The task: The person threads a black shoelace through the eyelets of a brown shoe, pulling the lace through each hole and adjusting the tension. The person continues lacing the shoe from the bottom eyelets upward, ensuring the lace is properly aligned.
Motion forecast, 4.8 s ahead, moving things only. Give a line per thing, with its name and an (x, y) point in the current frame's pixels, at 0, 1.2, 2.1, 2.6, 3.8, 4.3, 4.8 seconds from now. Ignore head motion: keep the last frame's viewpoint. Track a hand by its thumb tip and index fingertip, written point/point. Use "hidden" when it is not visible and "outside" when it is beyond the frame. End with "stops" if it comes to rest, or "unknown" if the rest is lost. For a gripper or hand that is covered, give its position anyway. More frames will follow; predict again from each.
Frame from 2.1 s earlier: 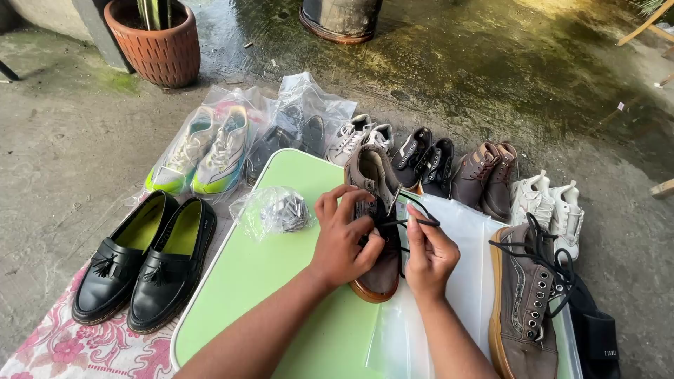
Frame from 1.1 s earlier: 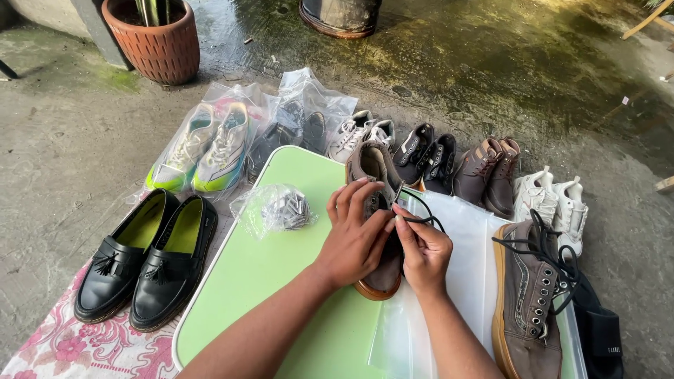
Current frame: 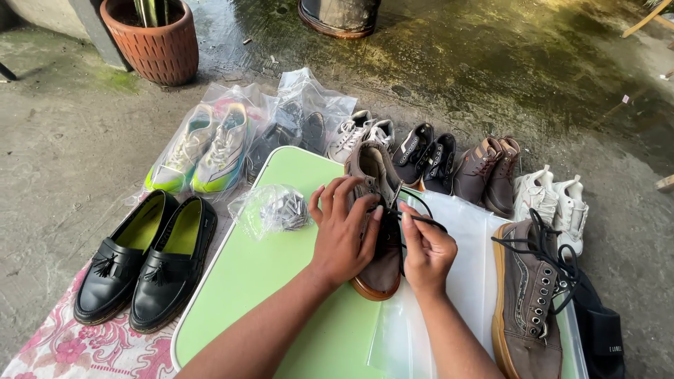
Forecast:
black shoelace: (405, 217) (406, 214) (406, 213) (404, 212) (400, 214) (382, 216) (384, 214)
left hand: (378, 211)/(375, 203) (377, 211)/(371, 217) (374, 207)/(372, 183) (375, 207)/(366, 216) (385, 215)/(376, 219) (343, 197)/(344, 183) (378, 219)/(368, 218)
right hand: (405, 216)/(403, 208) (426, 217)/(425, 202) (407, 216)/(407, 200) (421, 214)/(419, 199) (412, 212)/(405, 205) (398, 216)/(399, 211) (390, 218)/(397, 215)

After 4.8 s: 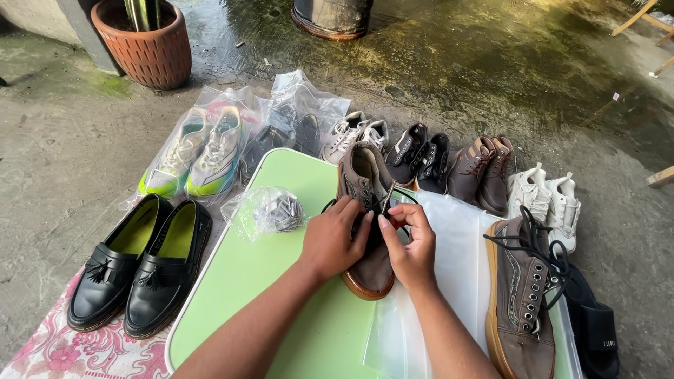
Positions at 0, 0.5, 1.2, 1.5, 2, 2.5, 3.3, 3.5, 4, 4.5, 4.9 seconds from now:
black shoelace: (377, 214) (380, 216) (395, 214) (391, 214) (389, 218) (389, 217) (386, 219) (387, 220) (381, 222) (370, 218) (386, 218)
left hand: (372, 219)/(362, 218) (332, 197)/(337, 210) (385, 226)/(386, 211) (377, 217)/(379, 212) (384, 229)/(387, 223) (377, 219)/(372, 210) (357, 228)/(355, 229) (368, 227)/(360, 224) (370, 215)/(374, 209) (354, 220)/(362, 204) (380, 226)/(385, 217)
right hand: (383, 217)/(390, 214) (426, 212)/(432, 211) (409, 227)/(411, 224) (417, 236)/(421, 227) (384, 223)/(376, 214) (407, 218)/(398, 209) (418, 218)/(409, 213) (411, 220)/(405, 215) (405, 235)/(403, 222) (373, 223)/(373, 216) (386, 239)/(384, 229)

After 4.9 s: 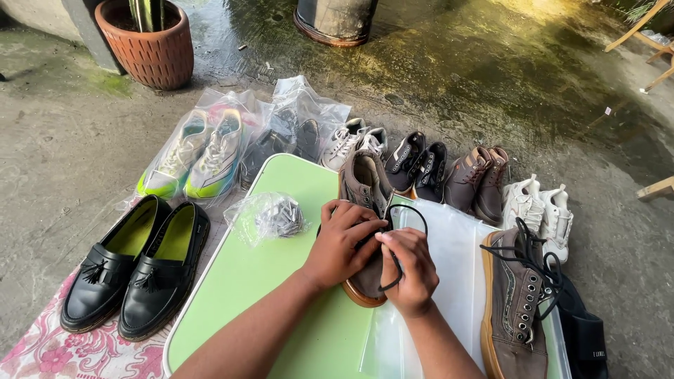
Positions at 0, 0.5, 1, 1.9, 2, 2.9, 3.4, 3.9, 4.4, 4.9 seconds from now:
left hand: (381, 234)/(386, 225) (366, 224)/(373, 218) (381, 236)/(381, 225) (376, 225)/(377, 219) (376, 226)/(377, 220) (371, 219)/(372, 215) stops
right hand: (386, 248)/(385, 238) (374, 229)/(373, 220) (380, 236)/(378, 230) (381, 227)/(383, 211) (381, 229)/(375, 226) (386, 223)/(394, 204) (404, 217)/(404, 212) (397, 218)/(406, 201) (396, 219)/(398, 214) (398, 222)/(398, 234)

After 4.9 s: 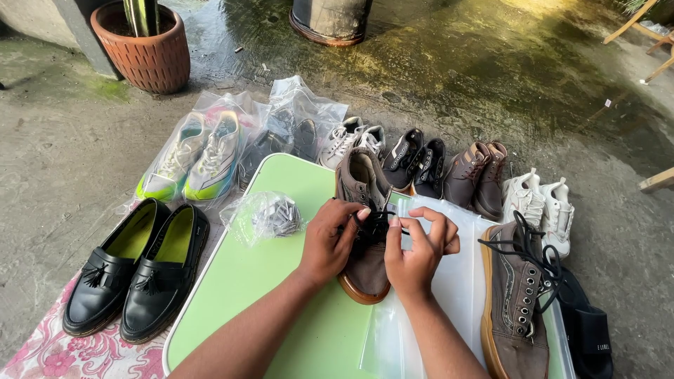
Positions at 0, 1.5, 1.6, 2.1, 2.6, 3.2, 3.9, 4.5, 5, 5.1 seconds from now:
left hand: (364, 213)/(366, 210) (374, 221)/(362, 227) (375, 225)/(367, 228) (375, 221)/(369, 225) (369, 223)/(360, 235) (377, 228)/(363, 233) (372, 221)/(376, 218) (364, 217)/(370, 210) (348, 200)/(343, 211) (337, 194)/(333, 202)
right hand: (396, 219)/(396, 231) (387, 223)/(394, 203) (380, 230)/(369, 216) (384, 229)/(382, 237) (385, 228)/(378, 224) (375, 233)/(373, 232) (390, 223)/(387, 224) (406, 233)/(397, 218) (387, 226)/(386, 228) (394, 225)/(392, 227)

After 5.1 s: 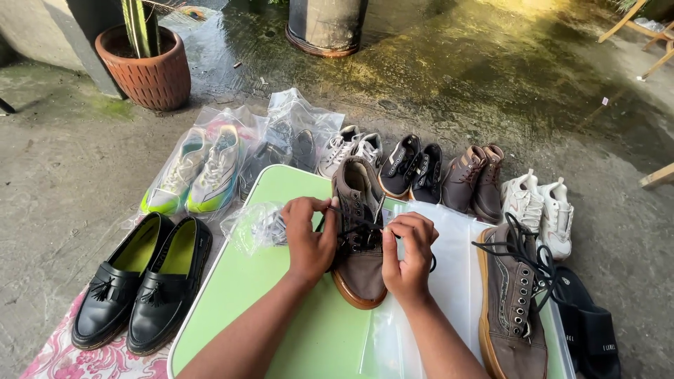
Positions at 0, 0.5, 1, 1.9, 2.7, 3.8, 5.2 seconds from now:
left hand: (332, 203)/(328, 211) (374, 235)/(377, 229) (377, 244)/(375, 218) (371, 232)/(358, 239) (365, 229)/(356, 240) (377, 237)/(363, 235) (362, 224)/(353, 228)
right hand: (388, 230)/(386, 232) (384, 230)/(382, 234) (384, 231)/(382, 235) (370, 230)/(371, 235) (368, 232)/(368, 232) (376, 233)/(374, 239) (367, 227)/(372, 221)

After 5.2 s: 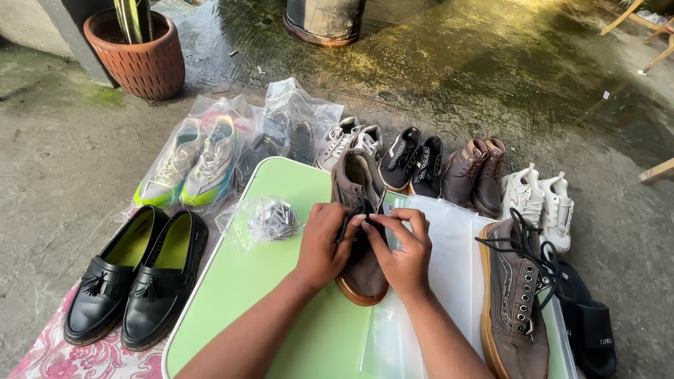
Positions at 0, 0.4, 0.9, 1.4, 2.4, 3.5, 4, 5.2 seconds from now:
black shoelace: (360, 222) (362, 219) (362, 222) (369, 224) (371, 225) (377, 220) (385, 226) (360, 230)
left hand: (362, 220)/(352, 224) (352, 214)/(347, 218) (345, 210)/(340, 218) (365, 219)/(362, 216) (360, 220)/(355, 235) (356, 214)/(348, 224) (376, 230)/(368, 226) (353, 212)/(348, 212)
right hand: (367, 223)/(373, 216) (366, 231)/(373, 235) (377, 240)/(386, 253) (365, 238)/(367, 220) (389, 221)/(389, 212) (415, 215)/(411, 213) (411, 222)/(407, 235) (375, 227)/(366, 202)

